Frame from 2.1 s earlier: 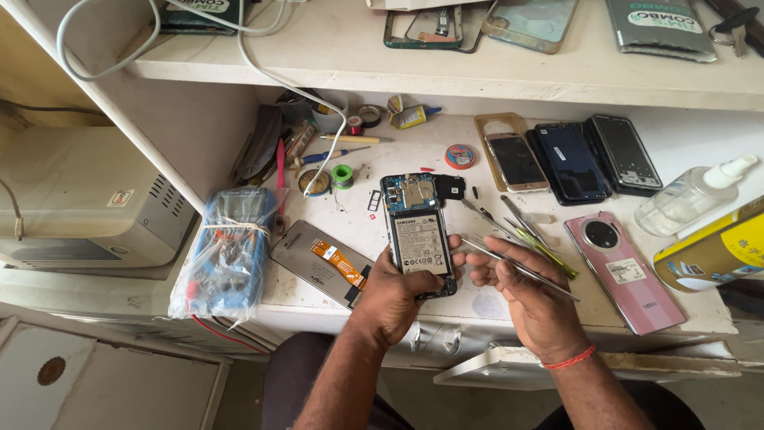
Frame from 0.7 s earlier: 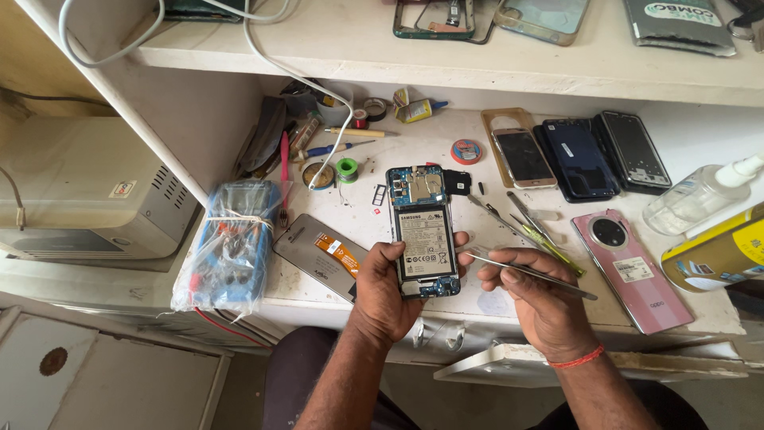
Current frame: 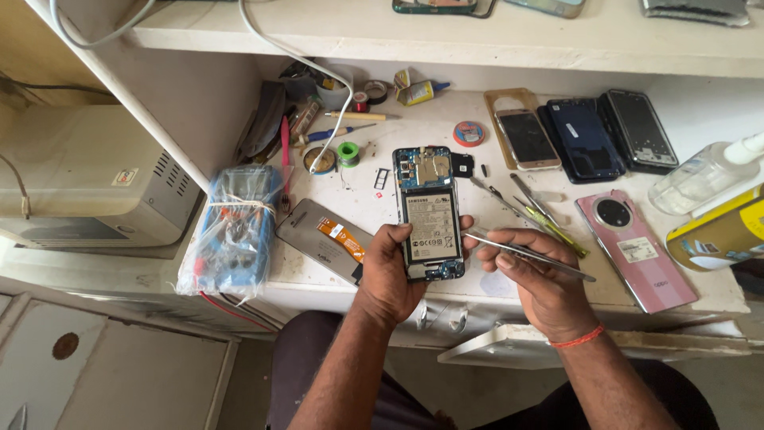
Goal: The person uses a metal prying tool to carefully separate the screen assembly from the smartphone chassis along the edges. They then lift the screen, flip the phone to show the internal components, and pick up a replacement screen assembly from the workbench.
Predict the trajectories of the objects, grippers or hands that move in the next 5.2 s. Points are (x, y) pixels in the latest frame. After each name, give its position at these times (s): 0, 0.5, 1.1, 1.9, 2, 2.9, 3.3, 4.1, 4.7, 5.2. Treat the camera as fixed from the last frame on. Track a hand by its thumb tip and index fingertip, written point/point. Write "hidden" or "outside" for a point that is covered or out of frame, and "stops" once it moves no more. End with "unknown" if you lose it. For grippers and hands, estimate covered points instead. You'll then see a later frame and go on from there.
opened Samsung phone chassis: (429, 213) (427, 213) (430, 213) (420, 215) (411, 214) (441, 220) (452, 223) (488, 230) (489, 235) (478, 241)
metal prying tool: (529, 254) (534, 255) (501, 268) (545, 246) (554, 242) (493, 211) (493, 211) hidden hidden hidden
left hand: (406, 225)/(453, 206) (404, 223)/(451, 203) (397, 206)/(449, 203) (381, 211)/(433, 199) (375, 212)/(426, 200) (440, 218)/(453, 229) (465, 258)/(464, 227) (396, 206)/(419, 199) (448, 227)/(419, 198) (382, 279)/(381, 310)
right hand: (505, 260)/(495, 238) (509, 259)/(498, 239) (452, 282)/(472, 228) (521, 235)/(518, 213) (532, 230)/(515, 221) (468, 260)/(489, 224) (453, 284)/(486, 212) (496, 279)/(535, 210) (495, 281)/(526, 222) (490, 284)/(517, 227)

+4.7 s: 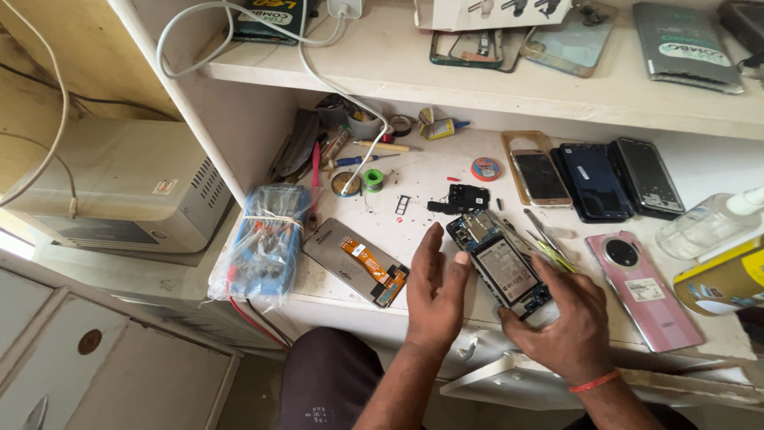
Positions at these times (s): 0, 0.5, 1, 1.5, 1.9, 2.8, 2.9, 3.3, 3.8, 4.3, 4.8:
opened Samsung phone chassis: (501, 266) (490, 272) (485, 268) (481, 266) (484, 269) (489, 271) (490, 270) (493, 270) (493, 272) (493, 271) (471, 242)
screen assembly with orange flex cable: (356, 263) (356, 263) (364, 270) (410, 308) (447, 308) (461, 301) (462, 301) (462, 301) (462, 301) (462, 300) (472, 309)
left hand: (462, 255)/(435, 226) (394, 302)/(392, 332) (383, 302)/(370, 314) (407, 351)/(399, 321) (435, 358)/(432, 324) (447, 374)/(456, 331) (444, 379)/(456, 330) (446, 372)/(456, 326) (447, 365)/(457, 326) (445, 353)/(456, 326) (428, 335)/(448, 311)
right hand: (505, 312)/(537, 257) (500, 314)/(529, 260) (495, 309)/(521, 259) (492, 308)/(520, 254) (494, 313)/(514, 258) (496, 317)/(518, 265) (495, 317)/(518, 266) (497, 315)/(519, 264) (497, 314)/(517, 266) (495, 315)/(516, 268) (493, 315)/(519, 273)

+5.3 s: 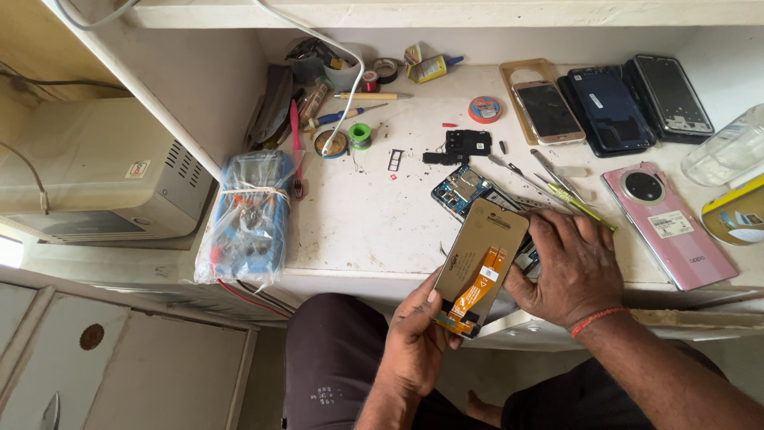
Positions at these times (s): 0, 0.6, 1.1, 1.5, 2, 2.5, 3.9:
left hand: (436, 291)/(452, 268) (436, 292)/(452, 268) (437, 293)/(451, 269) (446, 292)/(453, 268) (454, 296)/(454, 268) (455, 298)/(452, 268) (461, 305)/(455, 270)

